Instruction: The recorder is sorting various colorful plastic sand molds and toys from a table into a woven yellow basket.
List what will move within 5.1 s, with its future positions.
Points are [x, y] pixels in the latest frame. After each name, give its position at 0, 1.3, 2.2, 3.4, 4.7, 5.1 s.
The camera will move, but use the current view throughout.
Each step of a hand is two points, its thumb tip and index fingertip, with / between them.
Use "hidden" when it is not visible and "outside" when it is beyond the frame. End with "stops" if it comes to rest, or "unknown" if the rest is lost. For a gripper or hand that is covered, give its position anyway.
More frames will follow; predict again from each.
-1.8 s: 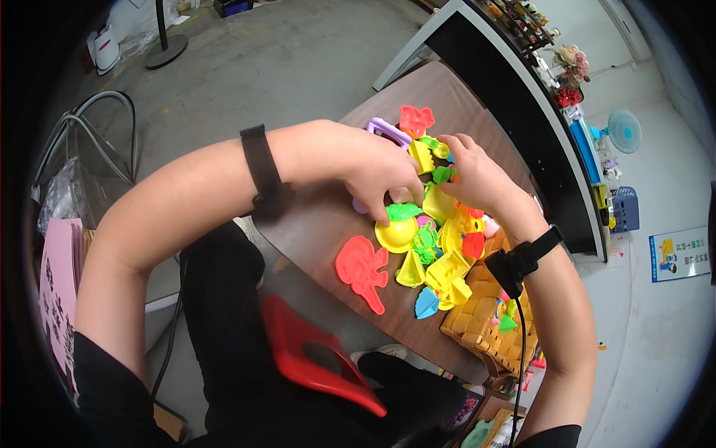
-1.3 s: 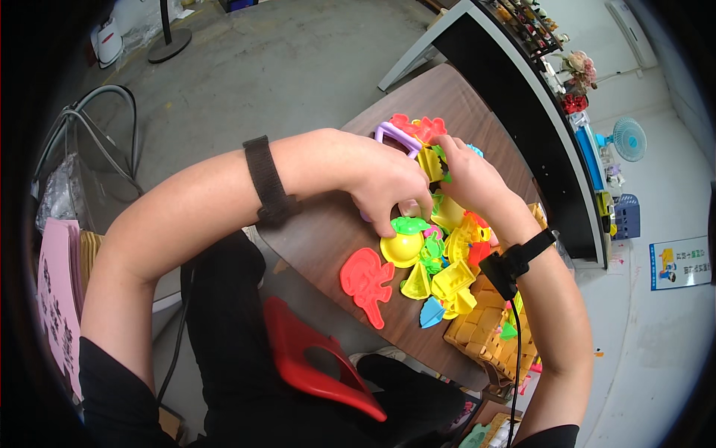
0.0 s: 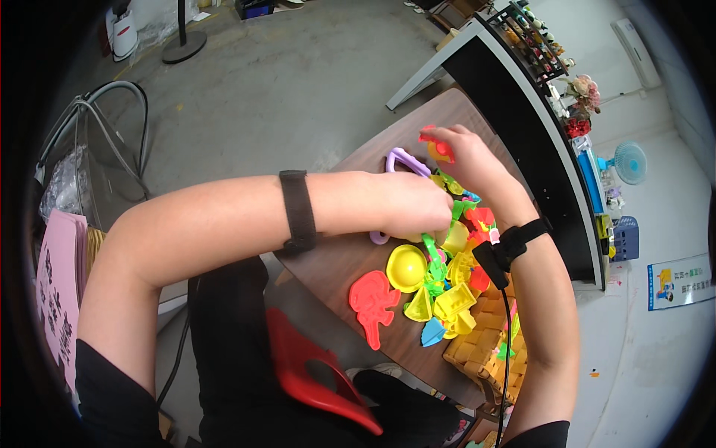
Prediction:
green animal sand mold: [430, 243] [596, 292] [602, 301] hidden [593, 274] [592, 275]
small red animal sand mold: [434, 139] [597, 303] [582, 296] [581, 280] [575, 300] [527, 329]
small red animal sand mold: [443, 150] [596, 322] [588, 320] hidden hidden hidden
small yellow sand mold: [436, 152] [595, 306] [591, 312] hidden hidden hidden
left hand: [376, 130]/[394, 132] [592, 290]/[591, 299] [611, 298]/[595, 305] unknown
right hand: [423, 163]/[404, 133] [592, 322]/[608, 305] [586, 324]/[598, 309] [575, 321]/[583, 307] [550, 351]/[551, 339] [544, 356]/[544, 346]

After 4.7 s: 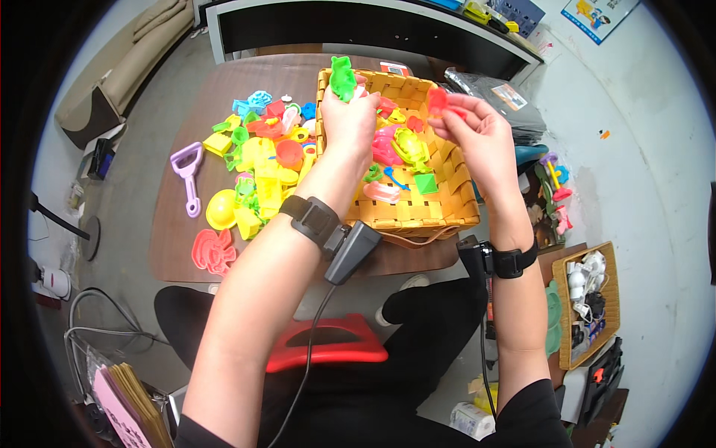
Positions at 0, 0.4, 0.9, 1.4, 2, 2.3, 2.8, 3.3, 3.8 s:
green animal sand mold: [342, 77] [350, 78] [359, 79] [364, 81] [382, 75] [373, 68] [378, 69] [389, 67] [414, 74]
small red animal sand mold: [441, 106] [430, 178] [424, 197] [434, 204] stops
small red animal sand mold: hidden hidden hidden hidden [400, 113] [413, 136] [398, 206] stops
small yellow sand mold: hidden hidden hidden hidden hidden hidden [396, 121] [405, 121] [414, 132]
pink cake-slice sand mold: [360, 93] [365, 95] [373, 96] [379, 98] hidden hidden hidden hidden [418, 101]
left hand: [343, 80]/[350, 87] [344, 83]/[353, 89] [350, 82]/[358, 89] [356, 82]/[363, 89] [379, 77]/[382, 86] [385, 75]/[386, 85] [393, 78]/[392, 88] [397, 80]/[397, 90] [400, 86]/[399, 95]
right hand: [420, 179]/[411, 167] [427, 190]/[419, 179] [412, 201]/[404, 190] [435, 199]/[425, 187] [446, 180]/[438, 168] [454, 181]/[448, 169] [426, 187]/[423, 175] [452, 167]/[450, 156] [440, 155]/[441, 144]

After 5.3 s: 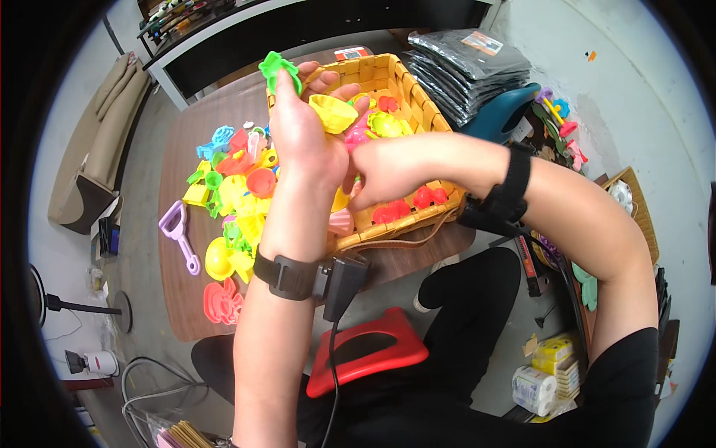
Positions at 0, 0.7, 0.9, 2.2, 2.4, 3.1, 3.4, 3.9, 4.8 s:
large red elephant sand mold: [222, 301] [222, 301] [222, 301] [222, 301] [222, 301] [222, 301] [222, 301] [222, 301] [238, 341]
green animal sand mold: [279, 72] [388, 83] [408, 69] [423, 202] stops
small yellow sand mold: [332, 112] [384, 147] [375, 142] [371, 138] [375, 107] [386, 158] hidden hidden hidden
left hand: [333, 89]/[341, 99] [354, 99]/[358, 109] [355, 98]/[358, 107] [368, 97]/[368, 108] [368, 97]/[368, 107] [360, 98]/[361, 110] [339, 97]/[340, 110] [239, 151]/[263, 151] [218, 385]/[206, 358]
right hand: [375, 177]/[381, 163] [434, 149]/[443, 137] [440, 145]/[449, 132] [403, 151]/[419, 139] [409, 144]/[426, 133] [370, 167]/[389, 153] [348, 201]/[369, 182] [323, 287]/[349, 271] [250, 347]/[232, 315]

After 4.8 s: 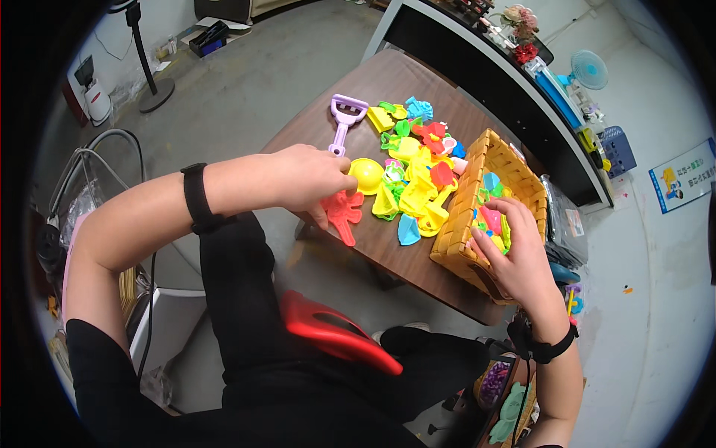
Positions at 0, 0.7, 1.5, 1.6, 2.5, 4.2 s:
large red elephant sand mold: [342, 213] [392, 202] [534, 210] [527, 206] [516, 205] [516, 205]
red crab-like sand mold: [430, 134] [430, 134] [430, 134] [430, 134] [430, 134] [465, 103]
left hand: [303, 224]/[324, 193] [301, 194]/[320, 169] [489, 230]/[506, 215] [488, 229]/[505, 215] [427, 111]/[475, 122] [470, 113]/[481, 104]
right hand: [469, 235]/[486, 208] [460, 243]/[466, 230] [544, 206]/[537, 214] [532, 200]/[526, 209] [547, 199]/[542, 202] [547, 217]/[543, 219]

